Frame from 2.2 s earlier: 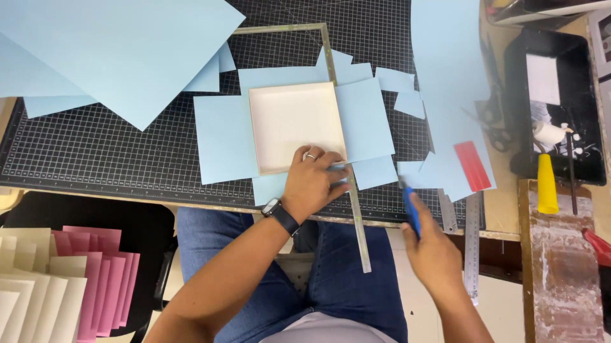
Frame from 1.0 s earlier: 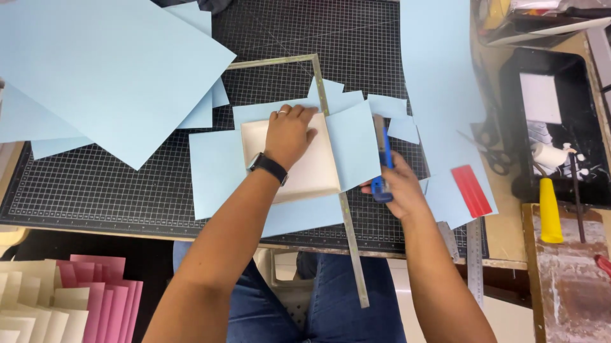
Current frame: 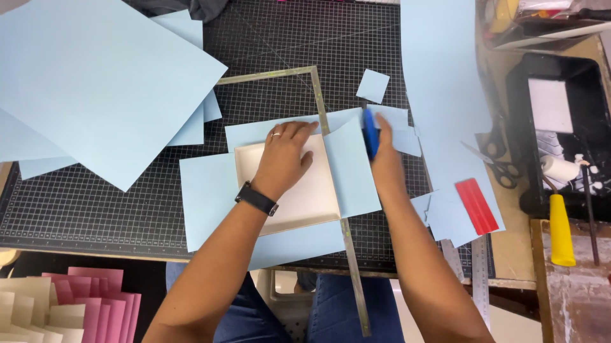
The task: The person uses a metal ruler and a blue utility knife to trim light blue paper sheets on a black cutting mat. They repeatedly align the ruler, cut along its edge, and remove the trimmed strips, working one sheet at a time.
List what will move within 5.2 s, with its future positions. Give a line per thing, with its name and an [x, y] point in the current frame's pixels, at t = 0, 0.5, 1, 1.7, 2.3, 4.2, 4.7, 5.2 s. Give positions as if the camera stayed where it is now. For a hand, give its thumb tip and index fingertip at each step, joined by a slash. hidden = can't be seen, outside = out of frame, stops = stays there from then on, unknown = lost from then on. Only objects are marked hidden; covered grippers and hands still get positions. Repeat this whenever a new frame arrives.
blue utility knife: [369, 131] [358, 147] [354, 144] [334, 143] [332, 144] hidden hidden [412, 270]
L-shaped metal ruler: [340, 205] [340, 205] [340, 205] [336, 195] [337, 199] [279, 272] [279, 272] [306, 277]
notched blue sheet with white box: [287, 183] [288, 183] [290, 182] [285, 186] [283, 186] outside outside outside
left hand: [308, 154]/[314, 126] [313, 143]/[317, 135] [312, 145]/[319, 135] [311, 144]/[323, 136] [311, 141]/[321, 136] outside outside [51, 97]/[40, 113]
right hand: [360, 153]/[377, 114] [343, 167]/[361, 135] [347, 164]/[355, 127] [331, 162]/[333, 128] [333, 164]/[331, 131] unknown

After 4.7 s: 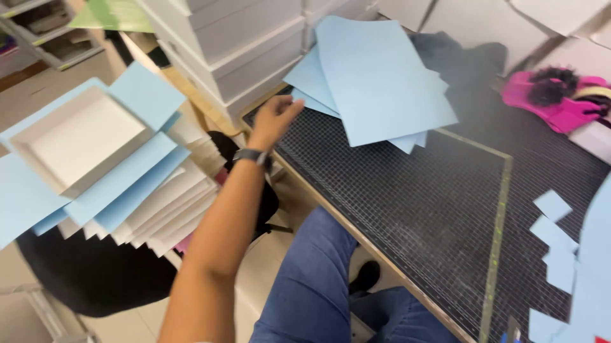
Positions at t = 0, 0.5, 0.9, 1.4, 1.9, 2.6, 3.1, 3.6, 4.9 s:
blue utility knife: hidden outside outside outside outside outside [508, 334] [490, 308] outside
L-shaped metal ruler: [495, 252] [515, 264] [547, 278] [592, 268] [599, 262] [595, 261] [525, 257] [522, 250] [590, 254]
blue sheet with white box: [382, 84] [397, 78] [455, 89] [420, 212] [432, 225] [449, 220] [447, 221] [447, 221] [471, 219]
left hand: [303, 102]/[292, 100] [373, 71]/[359, 74] [480, 89]/[491, 74] [389, 265]/[390, 254] [445, 269]/[455, 264] [485, 243]/[481, 253] [478, 243]/[476, 253] [477, 241]/[477, 254] [466, 251]/[483, 229]

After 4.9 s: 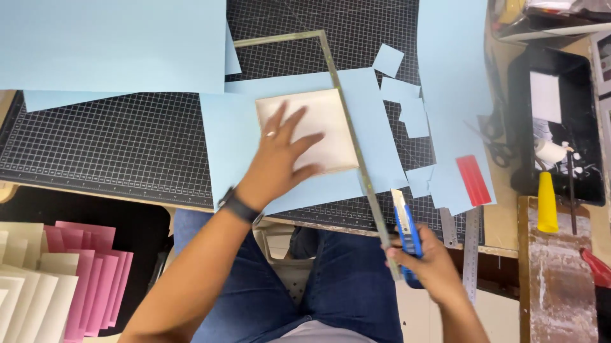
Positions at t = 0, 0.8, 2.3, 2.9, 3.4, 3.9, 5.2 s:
blue utility knife: [406, 233] [363, 222] [379, 254] [367, 211] [351, 206] [350, 204] [377, 242]
L-shaped metal ruler: [359, 157] [325, 154] [333, 176] stops
blue sheet with white box: [307, 133] [343, 125] [363, 120] stops
left hand: [322, 166]/[323, 137] [302, 164]/[297, 143] [323, 164]/[316, 135] [328, 174]/[318, 138] stops
right hand: [389, 252]/[399, 235] [343, 248]/[349, 216] [358, 273]/[364, 248] [356, 229]/[373, 192] [347, 221]/[349, 190] [348, 220]/[349, 189] [363, 262]/[382, 239]

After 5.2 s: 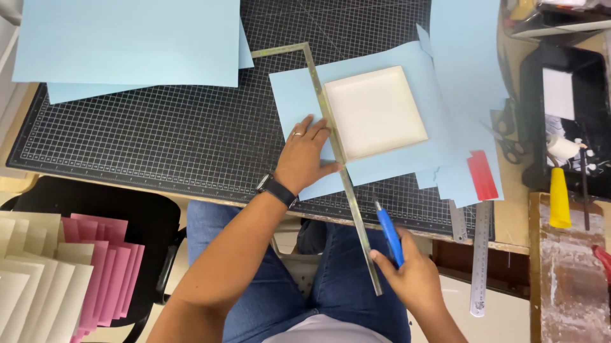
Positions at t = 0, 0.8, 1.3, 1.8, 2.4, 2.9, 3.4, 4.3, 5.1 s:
blue utility knife: [389, 234] [468, 247] [442, 227] [418, 234] [402, 225] [393, 220] [394, 235] [387, 192] [395, 221]
L-shaped metal ruler: [342, 169] [423, 154] [409, 151] [390, 158] [375, 154] [375, 146] stops
blue sheet with white box: [375, 113] [334, 137] [310, 141] [313, 144] [328, 129] [331, 116] stops
left hand: [340, 168]/[330, 131] [341, 187]/[344, 185] [357, 162]/[395, 162] [370, 149]/[362, 157] [349, 174]/[363, 162] [357, 169]/[385, 167] [377, 184]/[376, 171] stops
right hand: [375, 253]/[393, 232] [437, 272]/[442, 241] [418, 248]/[423, 221] [394, 255]/[400, 226] [383, 242]/[388, 218] [374, 236]/[382, 213] [373, 251]/[381, 230] [382, 205]/[391, 177] [372, 240]/[393, 220]

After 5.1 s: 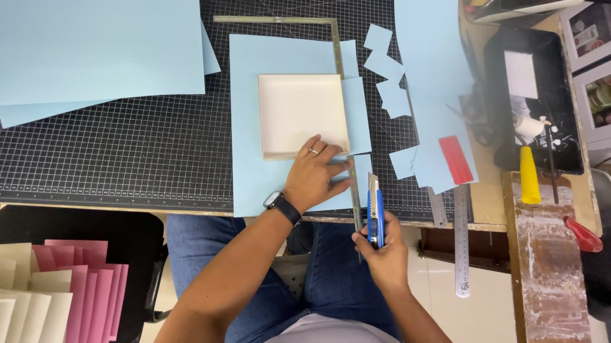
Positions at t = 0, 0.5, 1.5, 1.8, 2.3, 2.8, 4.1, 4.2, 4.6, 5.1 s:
blue utility knife: [376, 213] [373, 192] [371, 236] [376, 207] [418, 153] [377, 83] [351, 57] [349, 59] [348, 75] [363, 78]
left hand: [353, 181]/[349, 166] [350, 181]/[349, 164] [353, 181]/[351, 165] [354, 180]/[351, 165] [360, 156]/[356, 146] [333, 84]/[335, 70] stops
right hand: [356, 235]/[374, 213] [365, 206]/[381, 173] [373, 264]/[376, 226] [375, 232]/[381, 196] [396, 166]/[412, 152] [358, 100]/[372, 86] [349, 70]/[351, 50] [348, 72]/[350, 51] [349, 92]/[349, 69] [364, 94]/[364, 70]

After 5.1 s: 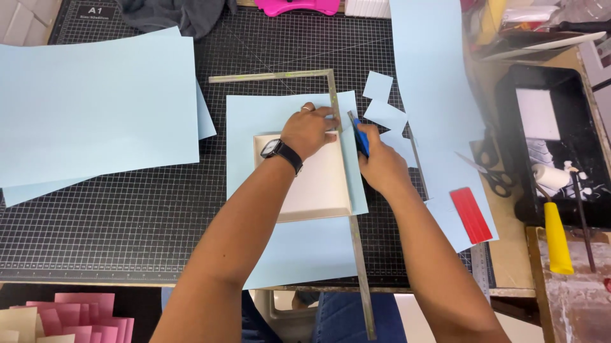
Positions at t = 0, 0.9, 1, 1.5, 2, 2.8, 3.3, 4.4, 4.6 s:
blue utility knife: [361, 137] [349, 114] [348, 115] [345, 129] [402, 137] [412, 189] stops
rectangular blue paper scrap: [386, 115] [386, 115] [386, 115] [386, 115] [386, 115] [386, 115] [571, 100] outside outside
narrow blue paper strip: hidden hidden [345, 102] [345, 102] [387, 115] [400, 114] stops
left hand: [334, 138]/[336, 124] [335, 139]/[337, 124] [335, 139]/[337, 124] [336, 139]/[336, 127] [334, 138]/[337, 122] [286, 243]/[292, 217] [282, 240]/[283, 220] [284, 231]/[290, 210] [287, 231]/[293, 210]
right hand: [362, 155]/[361, 131] [345, 129]/[348, 105] [345, 129]/[348, 106] [343, 147]/[344, 125] [395, 156]/[403, 135] [591, 116]/[601, 93] [587, 105]/[576, 88] outside outside

